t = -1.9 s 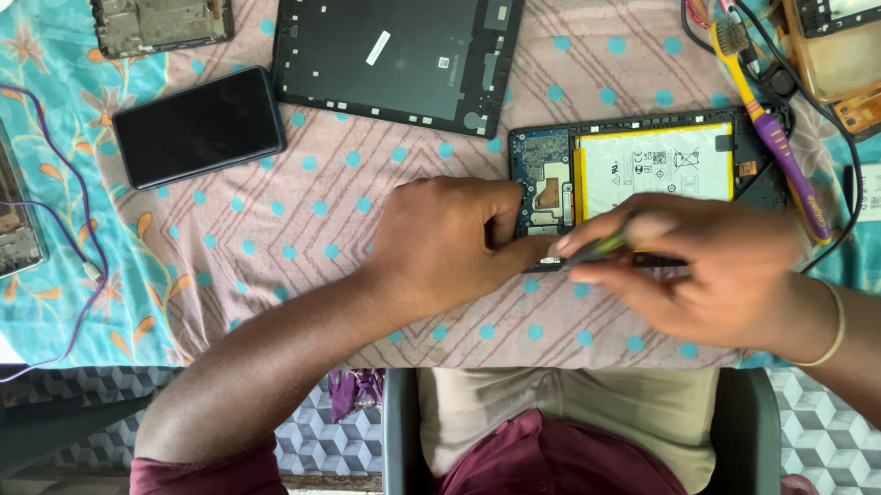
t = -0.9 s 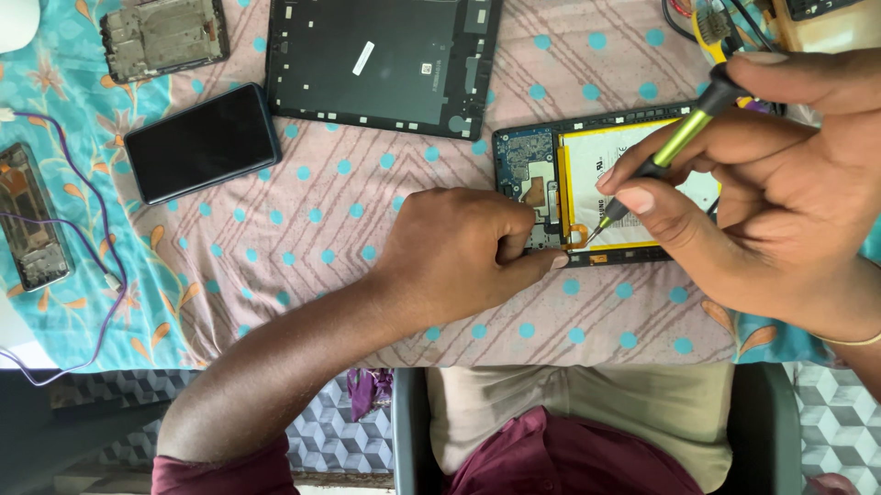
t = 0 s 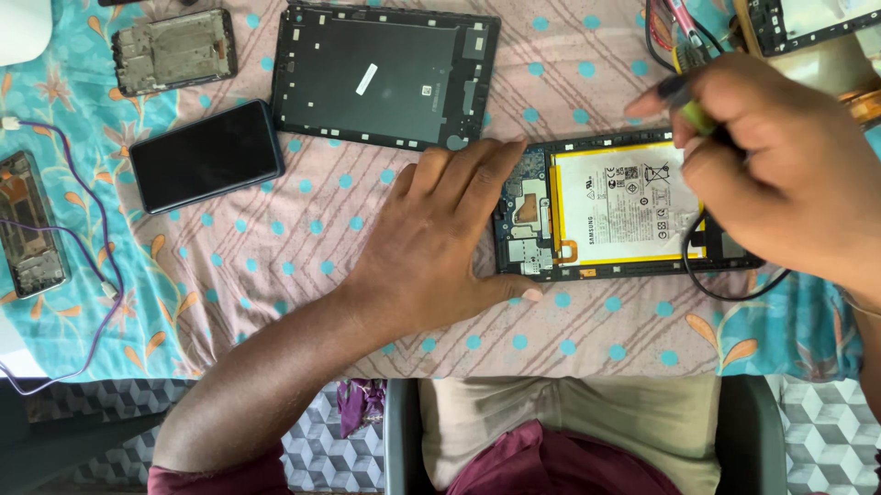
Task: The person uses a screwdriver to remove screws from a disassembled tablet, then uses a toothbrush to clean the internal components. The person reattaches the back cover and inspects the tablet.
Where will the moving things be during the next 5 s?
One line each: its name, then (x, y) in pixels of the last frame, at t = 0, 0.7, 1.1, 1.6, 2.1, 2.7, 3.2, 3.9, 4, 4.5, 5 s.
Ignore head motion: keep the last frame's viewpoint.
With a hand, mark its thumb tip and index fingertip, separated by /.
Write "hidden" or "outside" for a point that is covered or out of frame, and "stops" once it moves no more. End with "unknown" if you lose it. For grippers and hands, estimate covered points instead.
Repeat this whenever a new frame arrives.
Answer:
open tablet with exposed battery: (626, 206) (623, 206) (631, 217) (659, 165) (656, 170) (657, 168) (662, 163) (641, 161) (645, 140) (542, 167) (573, 248)
green and black screwdriver: (702, 121) (658, 180) (700, 137) (752, 65) (738, 72) (740, 67) (748, 62) (775, 56) (818, 46) (702, 126) (696, 151)
black tablet back cover: (384, 77) (384, 77) (384, 77) (384, 77) (380, 61) (389, 57) (397, 80) (391, 68) stops
left hand: (529, 300)/(512, 141) (508, 294)/(495, 160) (512, 302)/(499, 178) (498, 213)/(452, 105) (348, 158)/outside (362, 167)/outside (325, 162)/outside (353, 104)/outside (384, 135)/(334, 2) (464, 168)/(485, 124) (515, 220)/(533, 172)
right hand: (681, 138)/(676, 124) (638, 278)/(610, 129) (619, 187)/(618, 124) (670, 100)/(669, 86) (665, 106)/(669, 92) (664, 103)/(672, 89) (671, 99)/(679, 88) (682, 96)/(719, 97) (716, 78)/(729, 71) (650, 133)/(665, 126) (630, 166)/(635, 125)

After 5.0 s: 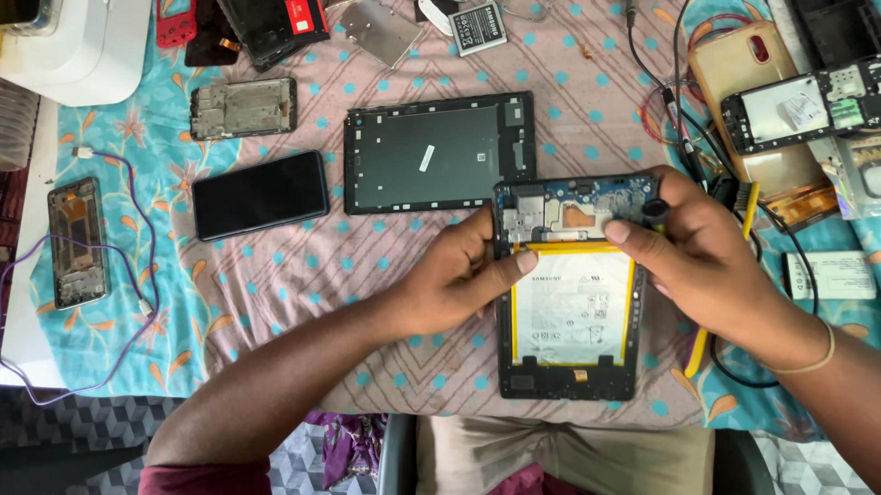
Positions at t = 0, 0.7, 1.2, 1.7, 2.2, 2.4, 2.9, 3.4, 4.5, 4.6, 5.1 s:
open tablet with exposed battery: (571, 292) (572, 324) (574, 342) (575, 344) (575, 336) (575, 334) (572, 322) (564, 307) stops
green and black screwdriver: (659, 227) (678, 252) (701, 288) (684, 261) (689, 255) (691, 254) (683, 240) (710, 223) (706, 212) stops
left hand: (529, 262)/(543, 231) (508, 271)/(520, 278) (514, 297)/(497, 301) (520, 307)/(513, 302) (508, 302)/(518, 280) (505, 304)/(516, 281) (501, 276)/(526, 255) (492, 260)/(519, 217) (493, 255)/(514, 254) (490, 255)/(510, 260) (483, 263)/(507, 260)
right hand: (614, 233)/(617, 207) (634, 261)/(627, 264) (644, 288)/(627, 287) (638, 271)/(622, 267) (640, 263)/(628, 268) (641, 265)/(631, 267) (640, 251)/(638, 268) (671, 239)/(664, 259) (669, 232)/(653, 241) (666, 229)/(652, 239) (665, 228)/(656, 244)

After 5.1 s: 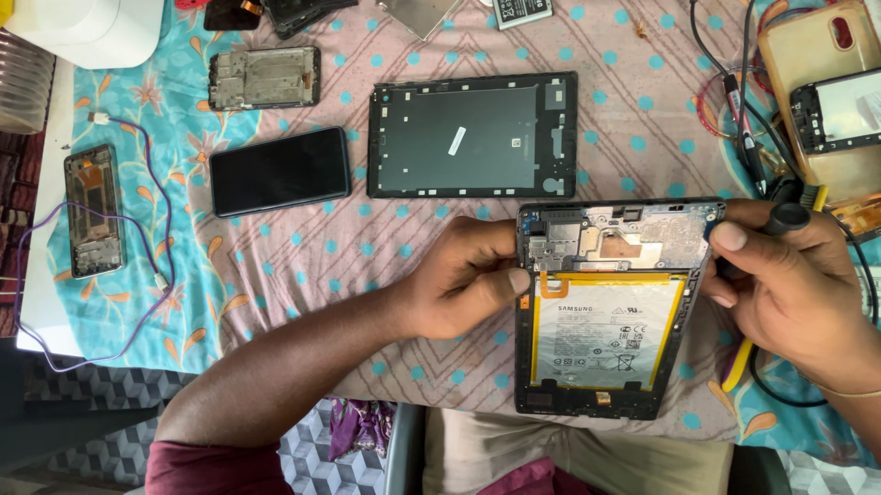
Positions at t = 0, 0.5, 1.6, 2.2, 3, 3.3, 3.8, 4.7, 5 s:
open tablet with exposed battery: (606, 318) (606, 318) (616, 340) (635, 357) (633, 348) (624, 340) stops
green and black screwdriver: (785, 220) (789, 219) (763, 214) (793, 243) (714, 180) (667, 222) (638, 242) (624, 241) (624, 246)
left hand: (520, 273)/(547, 270) (525, 269)/(553, 266) (555, 287)/(578, 282) (575, 348)/(592, 290) (571, 353)/(573, 280) (575, 350)/(578, 268) (571, 369)/(579, 271) stops
right hand: (734, 237)/(720, 255) (735, 235)/(710, 243) (697, 234)/(679, 214) (733, 240)/(736, 230) (704, 191)/(682, 177) (672, 233)/(690, 169) (641, 268)/(663, 201) (631, 274)/(628, 205) (628, 286)/(628, 218)

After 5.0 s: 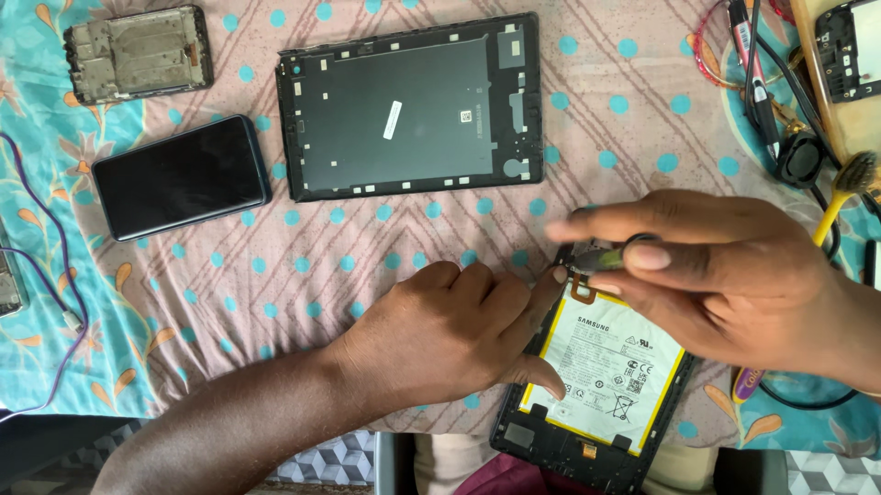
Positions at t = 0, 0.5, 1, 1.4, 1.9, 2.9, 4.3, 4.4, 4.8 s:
green and black screwdriver: (603, 260) (596, 261) (589, 274) (592, 272) (583, 274) (585, 270) (597, 258) (594, 259) (591, 265)
left hand: (546, 387)/(547, 269) (549, 390)/(546, 270) (549, 391)/(530, 283) (548, 393)/(543, 280) (549, 394)/(534, 280) (554, 398)/(525, 295) (549, 400)/(539, 280) (553, 399)/(542, 278) (555, 399)/(499, 323)
right hand: (610, 296)/(606, 242) (586, 309)/(597, 254) (593, 303)/(585, 282) (586, 324)/(581, 265) (589, 308)/(585, 278) (582, 297)/(603, 281) (607, 282)/(596, 246) (598, 291)/(593, 240) (572, 306)/(585, 257)

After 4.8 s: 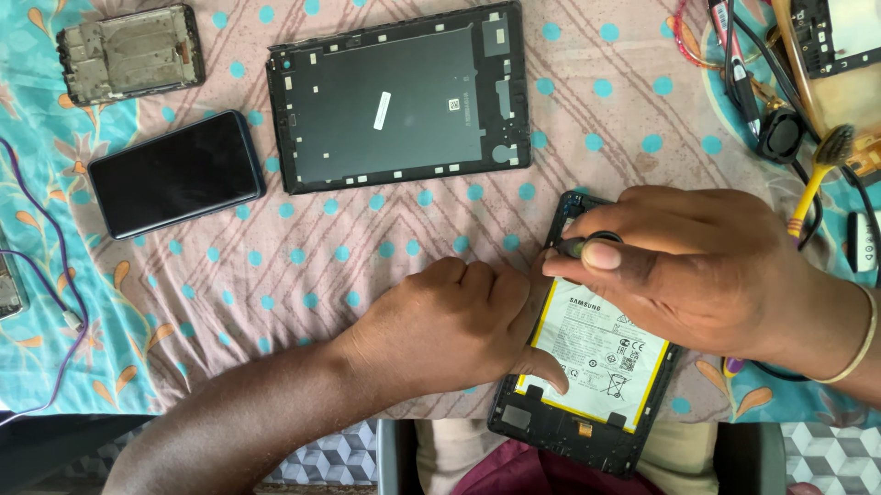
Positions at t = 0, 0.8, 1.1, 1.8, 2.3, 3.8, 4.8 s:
open tablet with exposed battery: (597, 334) (599, 333) (600, 331) (603, 355) (599, 363) (609, 360) (605, 350)
green and black screwdriver: (578, 247) (706, 171) (689, 169) (713, 125) (651, 144) (683, 144) (683, 144)
yellow and purple toothbrush: (785, 252) (785, 252) (785, 252) (785, 252) (785, 252) (785, 252) (838, 240)
left hand: (549, 383)/(492, 310) (547, 365)/(543, 248) (555, 371)/(544, 250) (555, 375)/(547, 259) (557, 372)/(556, 233) (551, 368)/(567, 291) (549, 376)/(585, 274)
right hand: (561, 288)/(565, 231) (675, 212)/(678, 181) (661, 206)/(661, 175) (692, 152)/(775, 51) (649, 180)/(631, 109) (873, 8)/(877, 5) (815, 215)/(835, 124)

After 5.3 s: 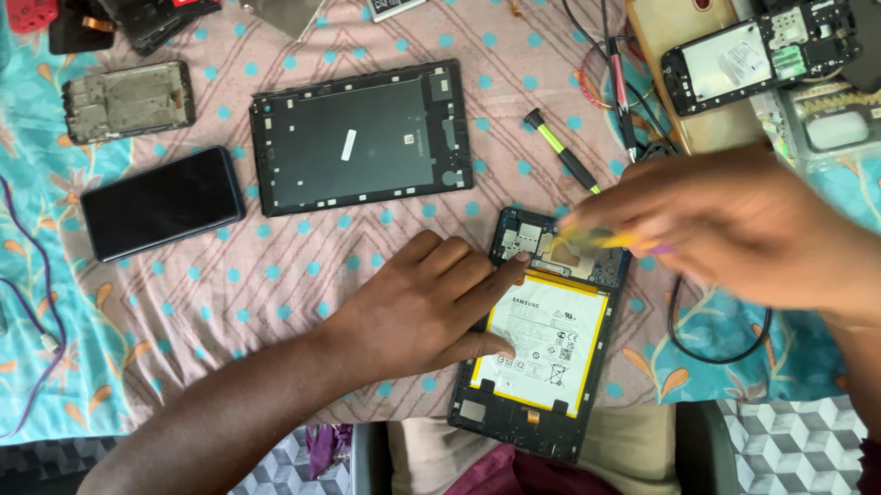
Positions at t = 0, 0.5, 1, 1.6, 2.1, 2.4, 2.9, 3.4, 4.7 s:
yellow and purple toothbrush: (668, 249) (706, 289) (726, 317) (719, 323) (702, 294) (685, 323) (660, 327) (642, 304) (601, 271)
left hand: (504, 358)/(516, 264) (515, 363)/(533, 269) (505, 358)/(525, 271) (508, 359)/(526, 271) (504, 356)/(520, 266) (515, 358)/(515, 252) (515, 357)/(502, 234) (512, 358)/(497, 254) (509, 351)/(500, 272)
right hand: (659, 248)/(636, 240) (731, 313)/(664, 251) (734, 338)/(694, 280) (703, 317)/(724, 294) (696, 310)/(700, 298) (677, 320)/(680, 300) (641, 323)/(658, 306) (626, 304)/(641, 299) (591, 273)/(614, 277)

